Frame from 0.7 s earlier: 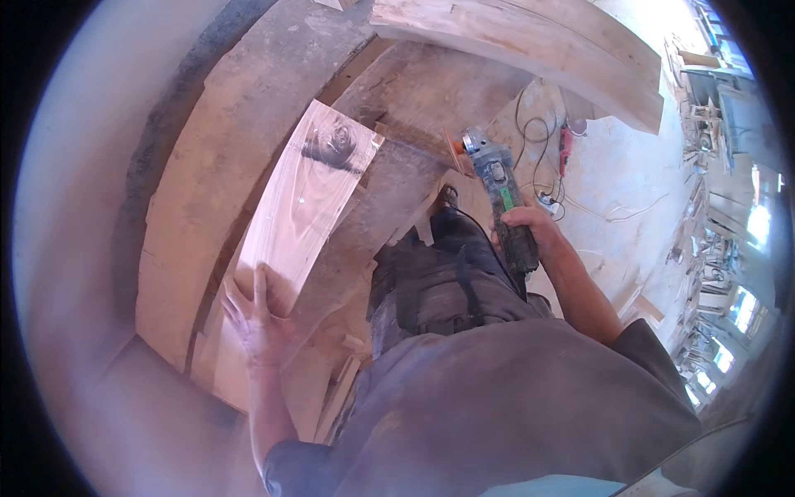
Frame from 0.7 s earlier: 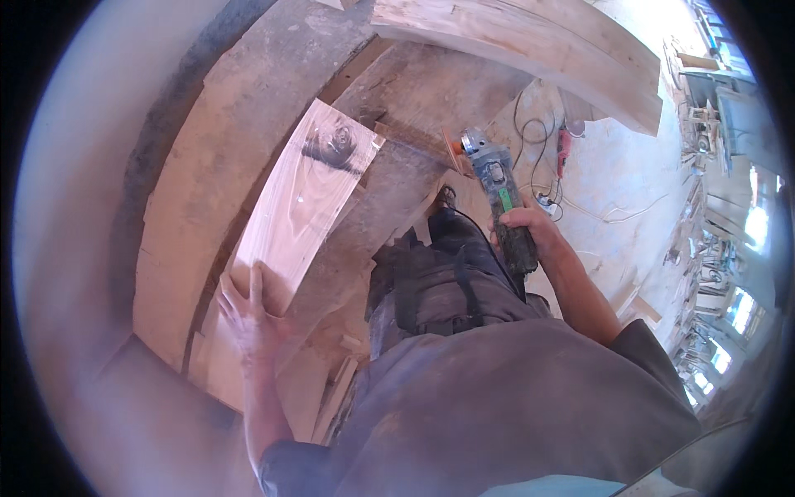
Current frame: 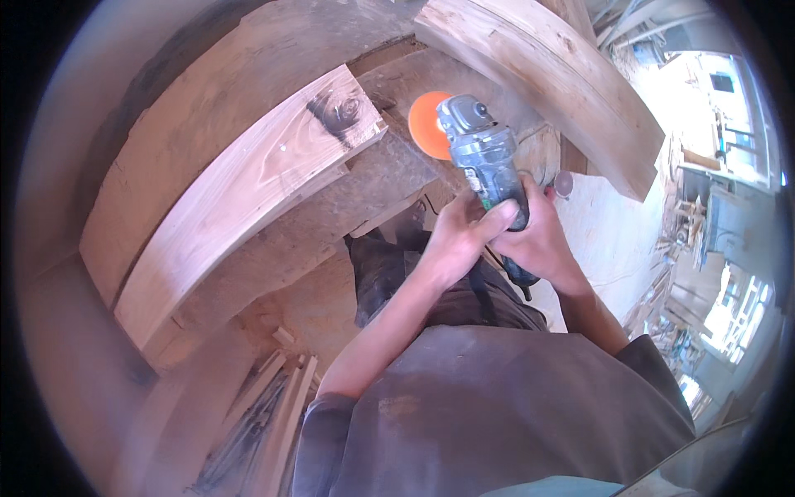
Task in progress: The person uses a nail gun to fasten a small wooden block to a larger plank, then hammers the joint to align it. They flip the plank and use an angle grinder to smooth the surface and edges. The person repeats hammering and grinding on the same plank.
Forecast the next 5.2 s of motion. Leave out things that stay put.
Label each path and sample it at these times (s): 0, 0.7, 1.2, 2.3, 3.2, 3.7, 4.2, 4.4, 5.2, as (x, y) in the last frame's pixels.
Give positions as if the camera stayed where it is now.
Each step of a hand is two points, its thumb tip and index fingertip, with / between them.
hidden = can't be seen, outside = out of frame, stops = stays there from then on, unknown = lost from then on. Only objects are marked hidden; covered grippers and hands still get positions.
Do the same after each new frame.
angle grinder with orange disc: (488, 174) (466, 154) (463, 150) (414, 192) (395, 205) (412, 191) (430, 176) (400, 201) (417, 190)
left hand: (514, 207)/(499, 188) (505, 160)/(501, 153) (503, 157)/(499, 152) (456, 202)/(460, 199) (437, 214)/(440, 203) (456, 203)/(452, 192) (471, 186)/(466, 178) (445, 207)/(441, 192) (458, 200)/(451, 190)
right hand: (487, 226)/(504, 189) (495, 231)/(497, 140) (492, 229)/(495, 139) (454, 264)/(453, 175) (443, 273)/(435, 186) (456, 262)/(452, 182) (468, 251)/(468, 167) (450, 269)/(436, 186) (455, 266)/(451, 182)

